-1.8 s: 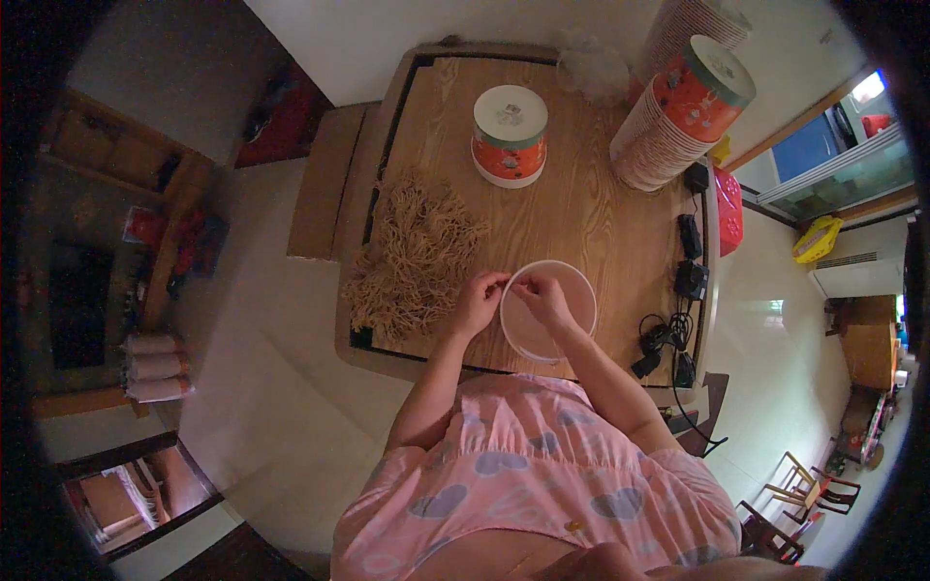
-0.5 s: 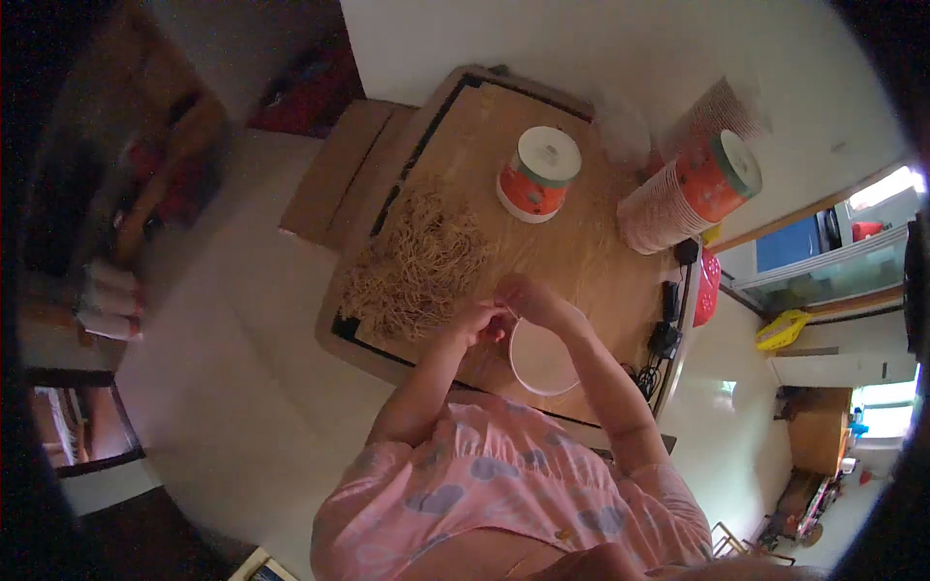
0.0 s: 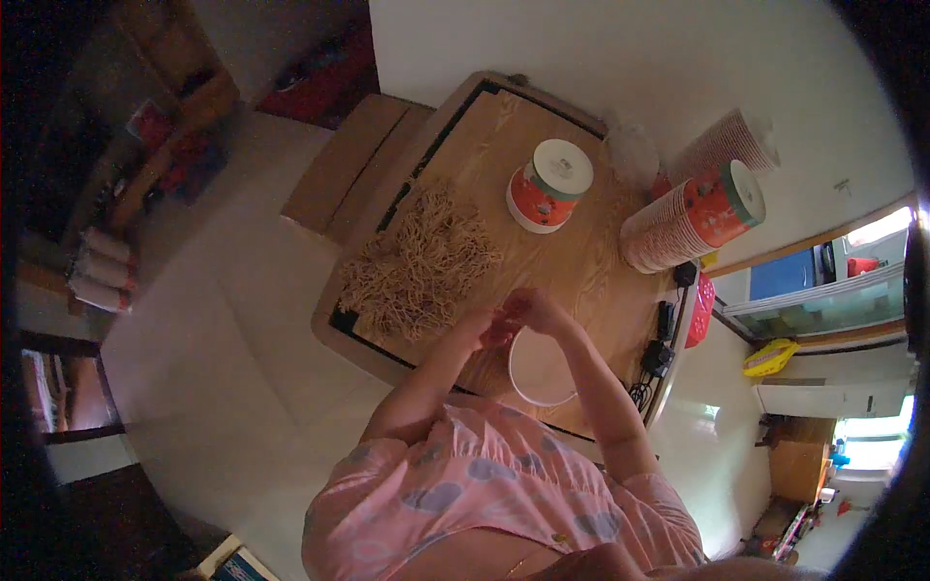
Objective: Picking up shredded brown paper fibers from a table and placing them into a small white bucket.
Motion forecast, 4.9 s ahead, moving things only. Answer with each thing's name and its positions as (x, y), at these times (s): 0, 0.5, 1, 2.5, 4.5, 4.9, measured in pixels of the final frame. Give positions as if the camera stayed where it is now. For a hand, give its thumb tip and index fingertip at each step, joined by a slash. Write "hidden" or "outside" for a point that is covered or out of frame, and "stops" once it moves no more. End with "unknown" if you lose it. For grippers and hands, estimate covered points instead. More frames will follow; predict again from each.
orange paper bucket with white interior: (543, 363) (544, 367) (527, 375) stops
brown twine string: (507, 315) (513, 319) (520, 317) (536, 300) (532, 316) (529, 319)
left hand: (502, 313)/(509, 316) (507, 308)/(515, 310) (515, 306)/(513, 312) (535, 311)/(530, 307) (527, 320)/(522, 313) (526, 329)/(528, 323)
right hand: (507, 314)/(508, 311) (512, 321)/(508, 313) (525, 317)/(527, 320) (540, 291)/(545, 305) (539, 308)/(539, 313) (536, 311)/(534, 317)

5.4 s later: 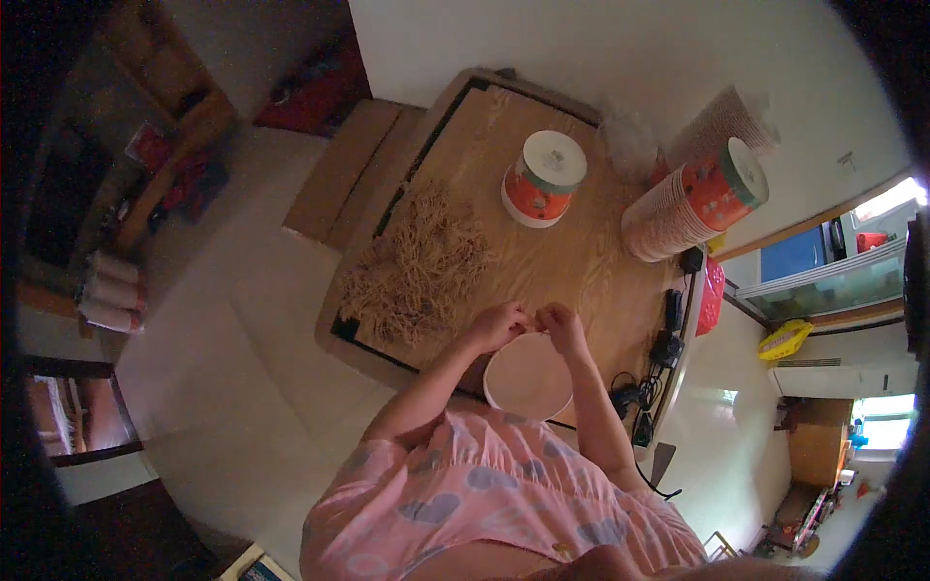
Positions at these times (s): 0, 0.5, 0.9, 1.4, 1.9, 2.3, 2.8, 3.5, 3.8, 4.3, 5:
right hand: (542, 314)/(542, 320) (542, 322)/(542, 326) (541, 329)/(540, 324) (542, 329)/(541, 324) (541, 324)/(543, 323) (542, 323)/(543, 323) (536, 328)/(543, 319) (541, 328)/(541, 328) (542, 329)/(542, 328) (553, 524)/(540, 536) (570, 525)/(552, 534)

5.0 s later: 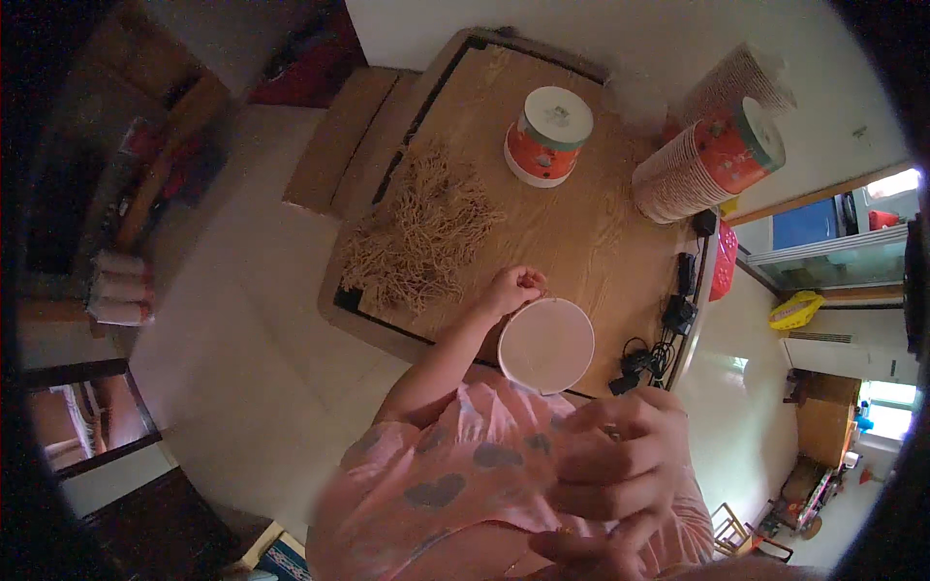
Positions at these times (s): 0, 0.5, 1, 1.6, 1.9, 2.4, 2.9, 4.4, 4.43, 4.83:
left hand: (539, 294)/(541, 283) (535, 291)/(539, 280) (537, 292)/(540, 279) (538, 294)/(542, 279) (556, 315)/(560, 304) (608, 543)/(629, 515) (640, 545)/(662, 522) (531, 289)/(532, 284) (531, 289)/(532, 284) (525, 281)/(526, 279)
right hand: (572, 518)/(552, 527) (569, 519)/(550, 523) (557, 279)/(559, 279) (548, 292)/(548, 291) stops

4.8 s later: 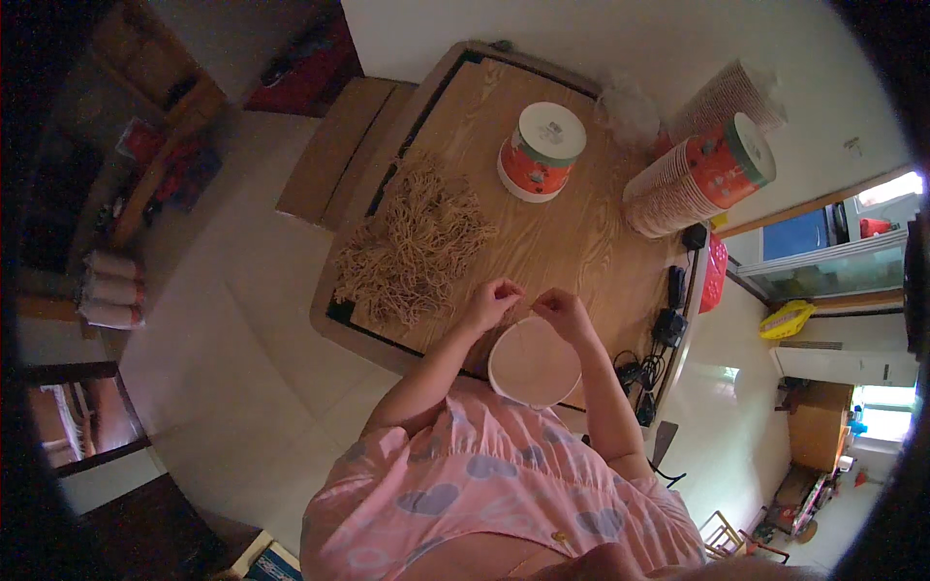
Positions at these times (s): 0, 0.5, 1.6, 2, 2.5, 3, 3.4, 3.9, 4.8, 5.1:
left hand: (518, 296)/(519, 293) (548, 401)/(564, 382) (596, 319)/(621, 291) (530, 311)/(527, 295) (522, 305)/(522, 298) (523, 300)/(526, 297) (522, 303)/(524, 297) (525, 304)/(524, 298) (524, 292)/(524, 292) (521, 290)/(521, 292)

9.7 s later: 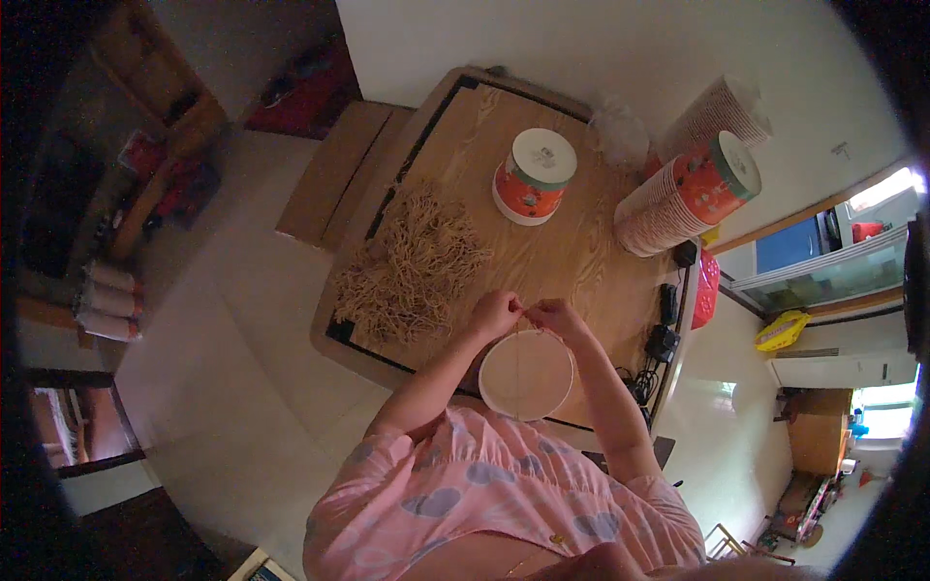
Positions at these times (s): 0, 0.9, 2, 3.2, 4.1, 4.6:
left hand: (521, 311)/(516, 309) (529, 307)/(525, 307) (516, 295)/(515, 307) (537, 345)/(537, 343) (537, 365)/(534, 358) (537, 355)/(538, 349)
right hand: (529, 314)/(531, 320) (535, 316)/(534, 319) (542, 320)/(540, 323) (542, 361)/(544, 357) (546, 375)/(544, 370) (549, 373)/(546, 371)

